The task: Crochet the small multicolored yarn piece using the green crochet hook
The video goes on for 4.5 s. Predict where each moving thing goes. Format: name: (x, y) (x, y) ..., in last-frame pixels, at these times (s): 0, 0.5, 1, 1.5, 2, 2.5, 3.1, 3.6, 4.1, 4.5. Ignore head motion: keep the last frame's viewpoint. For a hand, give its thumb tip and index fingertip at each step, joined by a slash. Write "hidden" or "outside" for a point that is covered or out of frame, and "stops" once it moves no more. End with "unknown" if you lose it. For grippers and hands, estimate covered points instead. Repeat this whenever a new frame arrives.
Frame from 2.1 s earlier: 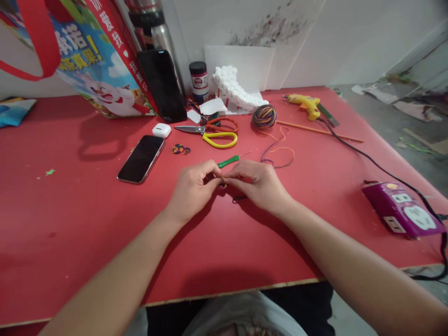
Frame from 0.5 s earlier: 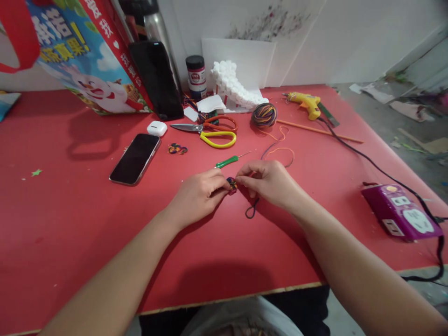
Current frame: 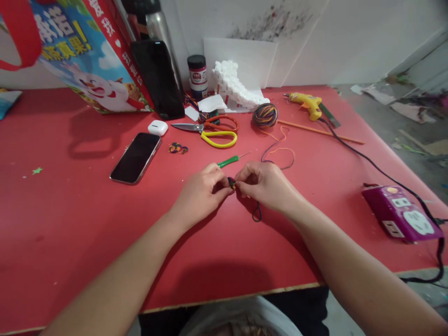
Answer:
small multicolored crocheted piece with yarn tails: (232, 184) (229, 181) (231, 179) (225, 173) (224, 171) (222, 172) (216, 166) (225, 169) (229, 172) (227, 173)
left hand: (229, 189)/(225, 193) (227, 184)/(227, 182) (230, 180)/(224, 180) (224, 173)/(220, 169) (230, 174)/(225, 165) (229, 174)/(222, 164) (220, 169)/(215, 159) (226, 172)/(225, 163) (233, 177)/(235, 164) (234, 178)/(229, 165)
right hand: (240, 187)/(239, 188) (233, 184)/(239, 183) (234, 177)/(243, 177) (230, 177)/(231, 175) (231, 178)/(227, 174) (232, 179)/(224, 176) (244, 175)/(240, 169) (225, 180)/(232, 175) (231, 173)/(238, 181) (235, 180)/(232, 180)

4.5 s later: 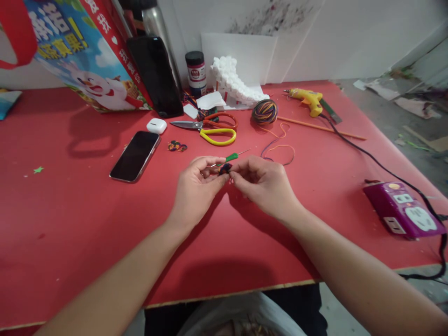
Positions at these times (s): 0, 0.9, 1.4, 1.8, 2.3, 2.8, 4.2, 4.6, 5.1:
small multicolored crocheted piece with yarn tails: (225, 170) (223, 173) (223, 172) (223, 174) (224, 175) (225, 175) (221, 166) (219, 163) (223, 167)
left hand: (232, 175)/(227, 162) (229, 175)/(229, 158) (226, 177)/(235, 166) (227, 178)/(236, 166) (229, 179)/(229, 162) (230, 174)/(232, 164) (222, 171)/(230, 172) (223, 169)/(227, 173) (228, 169)/(220, 165)
right hand: (234, 177)/(230, 177) (233, 183)/(232, 184) (234, 178)/(232, 180) (234, 178)/(231, 179) (233, 183)/(231, 182) (232, 180)/(232, 181) (226, 180)/(229, 181) (225, 181)/(227, 182) (234, 172)/(225, 155)

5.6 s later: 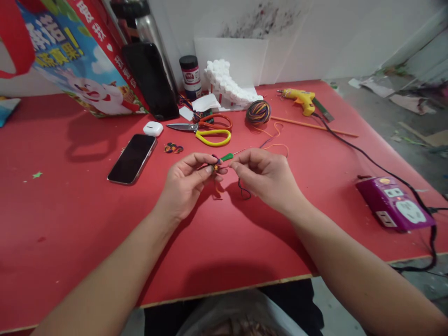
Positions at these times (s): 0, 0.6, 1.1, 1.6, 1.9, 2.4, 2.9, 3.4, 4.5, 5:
small multicolored crocheted piece with yarn tails: (216, 166) (219, 166) (219, 164) (231, 177) (227, 174) (213, 163) (224, 167) (219, 166) (223, 169) (223, 171)
left hand: (219, 169)/(215, 162) (216, 164)/(218, 164) (223, 171)/(219, 162) (234, 180)/(229, 177) (235, 182)/(231, 174) (219, 173)/(222, 161) (227, 173)/(225, 166) (222, 171)/(218, 160) (229, 177)/(221, 163) (231, 177)/(226, 167)
right hand: (231, 166)/(229, 171) (228, 168)/(229, 172) (238, 152)/(244, 159) (235, 156)/(238, 162) (235, 155)/(238, 162) (222, 175)/(226, 185) (220, 170)/(227, 174) (221, 162)/(231, 173) (225, 173)/(232, 174) (226, 178)/(231, 175)

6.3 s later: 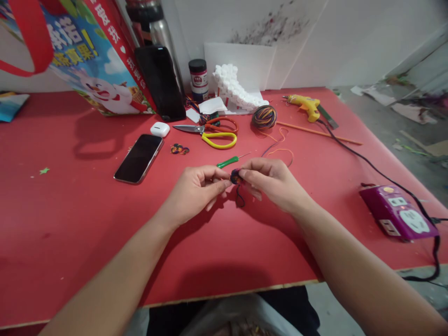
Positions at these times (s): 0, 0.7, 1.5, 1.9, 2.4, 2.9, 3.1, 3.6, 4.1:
left hand: (238, 182)/(234, 183) (231, 174)/(225, 183) (229, 176)/(227, 184) (231, 175)/(226, 185) (224, 175)/(226, 180) (235, 180)/(234, 183) (235, 180)/(233, 183) (236, 175)/(230, 178) (226, 181)/(224, 184)
right hand: (238, 175)/(243, 183) (239, 173)/(246, 183) (234, 179)/(235, 184) (240, 181)/(239, 188) (236, 175)/(242, 183) (238, 180)/(241, 187) (237, 184)/(240, 191) (233, 182)/(225, 169) (235, 179)/(224, 176)

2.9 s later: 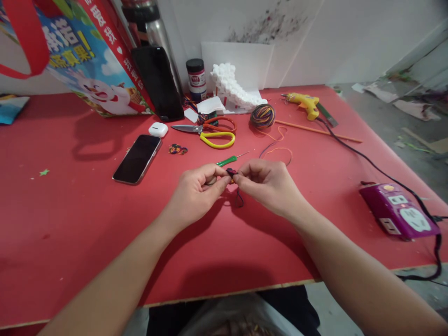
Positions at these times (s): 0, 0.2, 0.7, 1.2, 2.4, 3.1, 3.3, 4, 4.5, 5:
small multicolored crocheted piece with yarn tails: (232, 175) (230, 176) (228, 173) (227, 180) (225, 171) (219, 174) (220, 176) (222, 177) (228, 185) (238, 170)
left hand: (232, 179)/(232, 183) (232, 180)/(231, 183) (233, 175)/(227, 178) (223, 181)/(222, 184) (231, 172)/(223, 172) (226, 175)/(221, 174) (228, 177)/(224, 172) (234, 188)/(230, 173) (234, 198)/(233, 174) (214, 161)/(211, 159)
right hand: (235, 180)/(238, 187) (234, 184)/(237, 191) (231, 181)/(222, 169) (232, 179)/(221, 176) (226, 176)/(232, 170) (229, 182)/(229, 187) (231, 179)/(229, 186) (230, 178)/(229, 184) (226, 187)/(223, 184) (232, 164)/(238, 172)

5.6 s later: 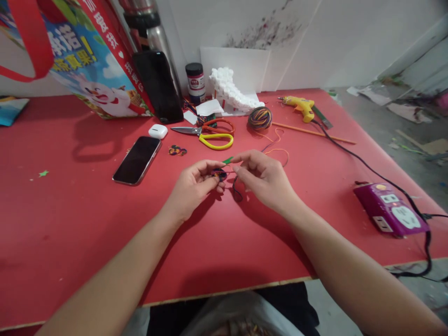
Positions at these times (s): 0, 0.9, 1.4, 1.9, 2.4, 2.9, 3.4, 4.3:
small multicolored crocheted piece with yarn tails: (221, 175) (220, 175) (219, 178) (217, 172) (227, 173) (231, 178) (219, 177) (226, 182)
left hand: (226, 178)/(225, 167) (224, 174)/(222, 165) (223, 174)/(221, 167) (219, 170)/(215, 167) (233, 180)/(228, 167) (238, 189)/(228, 187) (230, 180)/(225, 176) (237, 184)/(226, 181)
right hand: (235, 169)/(230, 166) (233, 162)/(241, 171) (237, 159)/(239, 158) (224, 177)/(223, 180) (226, 174)/(234, 183) (229, 182)/(233, 185) (238, 169)/(245, 176) (229, 187)/(232, 182)

